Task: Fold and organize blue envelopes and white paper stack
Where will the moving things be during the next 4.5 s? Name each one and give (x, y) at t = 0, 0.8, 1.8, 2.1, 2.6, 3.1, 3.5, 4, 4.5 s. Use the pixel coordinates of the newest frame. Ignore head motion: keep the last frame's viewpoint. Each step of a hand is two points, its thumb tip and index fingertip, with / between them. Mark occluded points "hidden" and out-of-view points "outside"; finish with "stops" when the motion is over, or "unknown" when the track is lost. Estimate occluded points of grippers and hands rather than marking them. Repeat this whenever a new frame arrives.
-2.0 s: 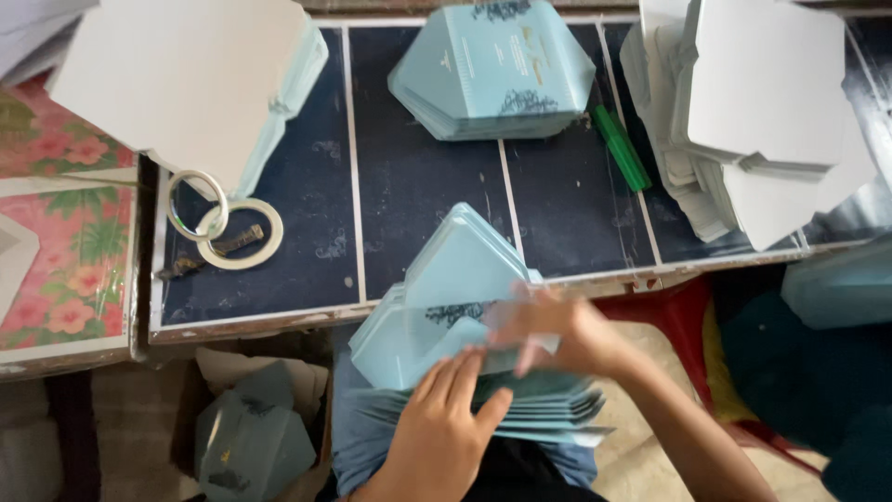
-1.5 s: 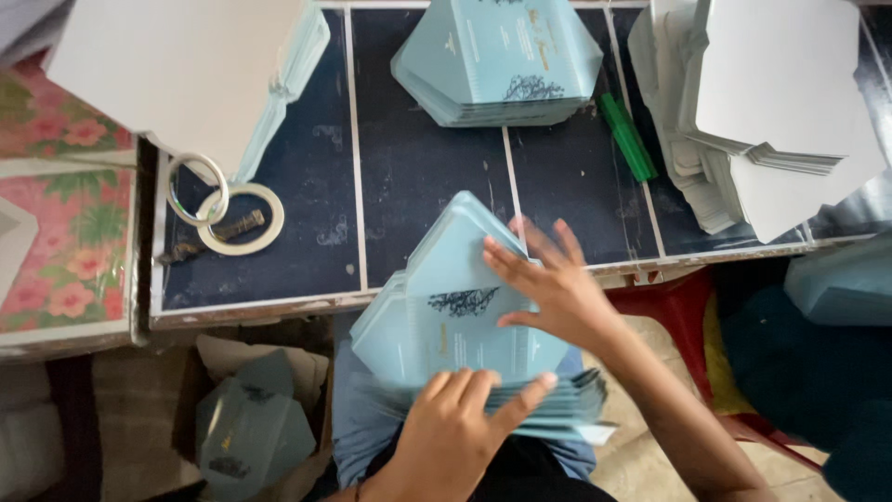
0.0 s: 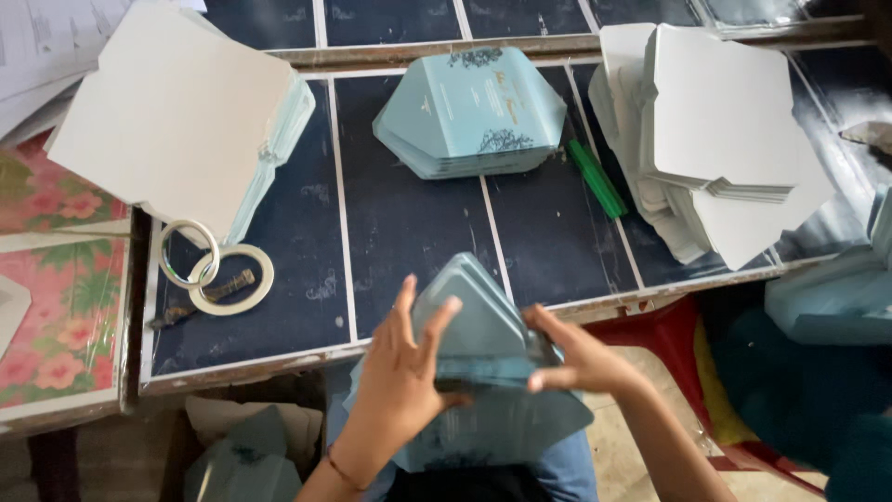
bunch of light blue envelopes: (471, 374) (479, 377) (458, 375) (454, 367) (450, 352) (452, 367) (457, 362) (458, 380) (465, 377)
stack of white die-cut sheets with blue edges: (178, 123) (178, 123) (178, 118) (175, 120) (190, 94) (222, 96) stops
left hand: (472, 411)/(456, 316) (470, 409)/(422, 293) (132, 157)/(111, 219) (182, 160)/(150, 175) (169, 111)/(156, 115) (381, 221)/(369, 187) (487, 429)/(479, 371) (509, 466)/(501, 453) (517, 474)/(525, 434)
right hand: (528, 399)/(513, 341) (505, 412)/(511, 345) (503, 390)/(514, 332) (499, 380)/(513, 328) (495, 369)/(510, 323) (498, 375)/(510, 319) (517, 346)/(507, 289) (509, 400)/(493, 389) (517, 393)/(504, 363)

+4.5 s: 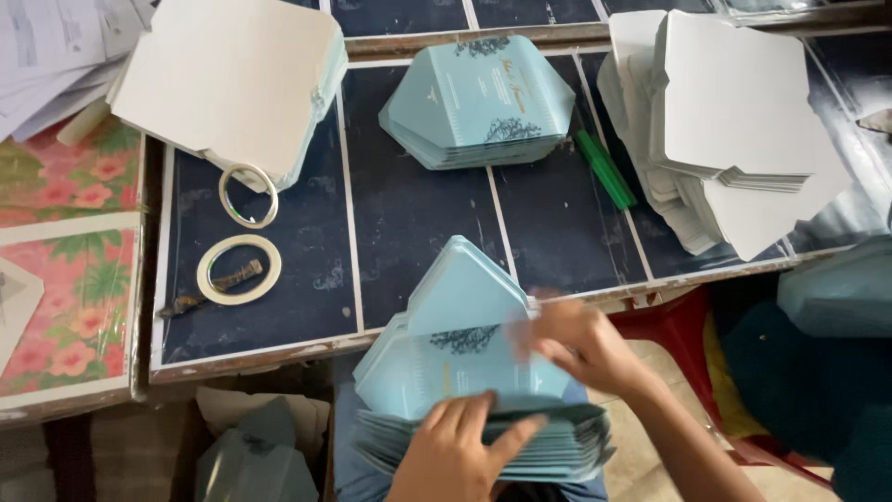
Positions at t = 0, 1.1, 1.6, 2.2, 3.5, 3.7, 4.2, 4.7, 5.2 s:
bunch of light blue envelopes: (471, 365) (466, 369) (470, 359) (467, 362) (575, 311) (675, 255) (600, 285) (588, 293) (567, 297)
left hand: (523, 463)/(531, 423) (513, 446)/(523, 413) (511, 463)/(513, 417) (494, 431)/(494, 402) (294, 337)/(263, 329) (272, 320)/(255, 307) (461, 349)/(425, 284) (457, 347)/(449, 312) (458, 341)/(450, 314)
right hand: (523, 382)/(511, 352) (508, 363)/(488, 310) (525, 387)/(513, 387) (514, 335)/(523, 328) (661, 376)/(706, 307) (757, 332)/(841, 260) (680, 338)/(715, 283) (659, 331)/(688, 279) (631, 325)/(660, 282)

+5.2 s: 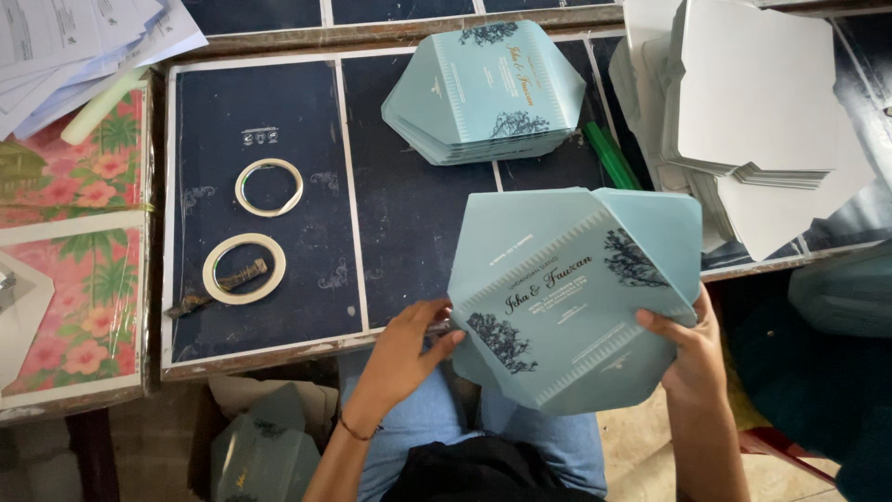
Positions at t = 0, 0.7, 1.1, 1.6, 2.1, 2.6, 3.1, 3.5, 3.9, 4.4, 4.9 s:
bunch of light blue envelopes: (574, 297) (545, 304) (538, 307) (498, 338) (490, 351) (482, 361) (476, 356) (473, 354) (474, 362) stops
left hand: (464, 342)/(456, 313) (470, 327)/(440, 316) (558, 40)/outside (533, 353)/(536, 296) (513, 394)/(488, 344) (497, 392)/(469, 356) (496, 379)/(467, 342) (497, 387)/(469, 350) (502, 439)/(501, 423) (510, 456)/(519, 395) (518, 453)/(531, 395)
right hand: (639, 325)/(670, 280) (613, 324)/(624, 297) (605, 328)/(612, 311) (549, 363)/(558, 316) (547, 389)/(534, 325) (525, 385)/(512, 342) (521, 369)/(510, 327) (524, 375)/(519, 297) (504, 360)/(485, 306) (506, 358)/(486, 299) (518, 358)/(498, 298)

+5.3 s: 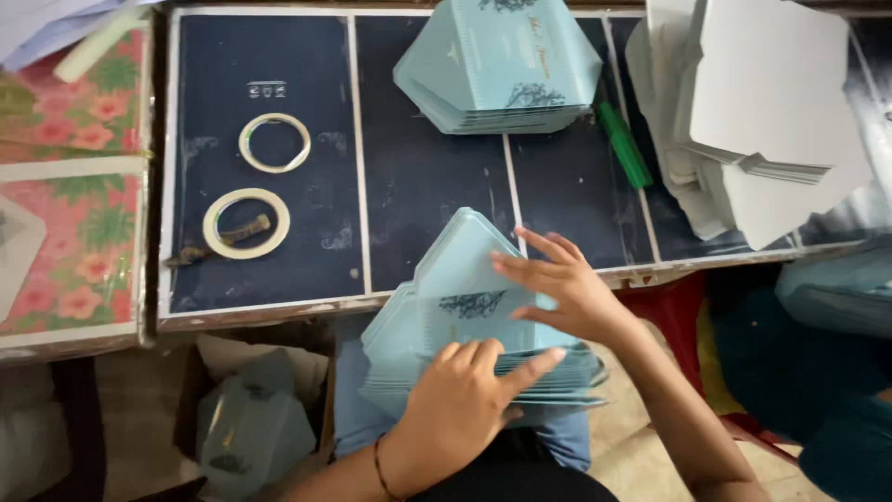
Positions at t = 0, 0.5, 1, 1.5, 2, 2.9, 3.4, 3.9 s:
left hand: (513, 415)/(541, 355) (517, 415)/(508, 367) (513, 411)/(524, 350) (513, 423)/(529, 356) (515, 426)/(504, 381) (513, 427)/(529, 366) (519, 431)/(522, 365) (524, 433)/(509, 377)
right hand: (526, 321)/(506, 289) (511, 318)/(499, 268) (527, 315)/(511, 277) (517, 322)/(501, 269) (524, 343)/(513, 336) (517, 321)/(501, 274) (531, 333)/(515, 312) (534, 342)/(521, 348)

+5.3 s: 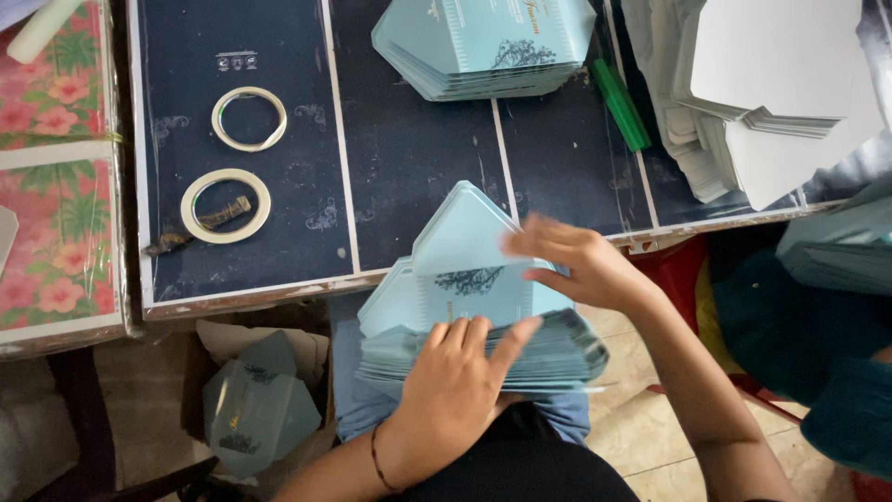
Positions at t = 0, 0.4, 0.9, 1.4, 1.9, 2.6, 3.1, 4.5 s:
bunch of light blue envelopes: (471, 304) (472, 304) (472, 308) (473, 308) (473, 306) (468, 304) (471, 309) (484, 342)
left hand: (518, 401)/(521, 330) (503, 383)/(507, 352) (504, 385)/(500, 358) (518, 403)/(495, 354) (520, 402)/(505, 329) (518, 406)/(526, 316) (511, 411)/(500, 347) (543, 409)/(538, 347)
right hand: (530, 292)/(505, 264) (525, 324)/(506, 313) (517, 314)/(505, 294) (517, 268)/(515, 279) (511, 250)/(516, 251) (516, 241)/(513, 239) (504, 244)/(500, 213) (507, 289)/(491, 244)

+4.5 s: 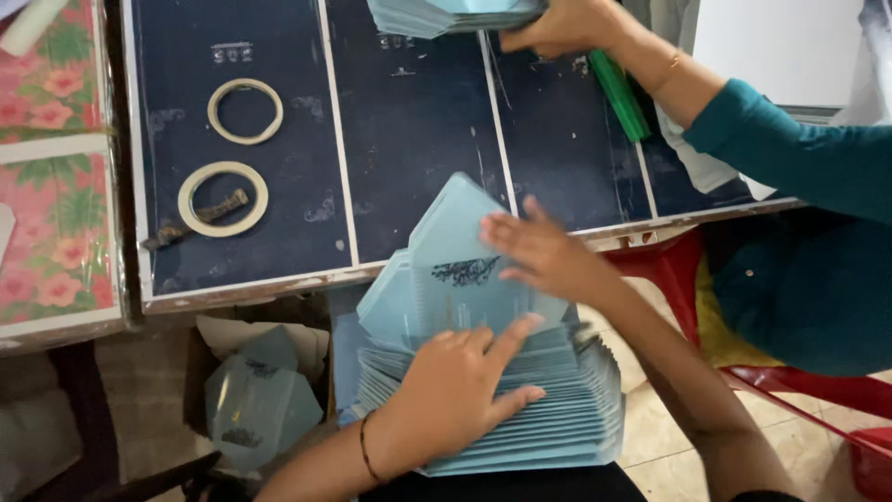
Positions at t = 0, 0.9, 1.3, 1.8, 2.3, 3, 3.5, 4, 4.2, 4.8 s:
left hand: (540, 401)/(535, 340) (534, 399)/(502, 356) (541, 405)/(507, 362) (545, 409)/(517, 350) (545, 413)/(508, 370) (547, 406)/(515, 350) (543, 402)/(509, 342) (543, 398)/(503, 345) (545, 406)/(510, 344) (544, 406)/(505, 351)
right hand: (504, 283)/(488, 237) (495, 259)/(505, 268) (491, 270)/(486, 256) (508, 294)/(499, 273) (509, 288)/(491, 260) (520, 307)/(506, 285) (506, 287)/(533, 289) (504, 277)/(527, 281) (511, 238)/(527, 258) (511, 250)/(523, 270)

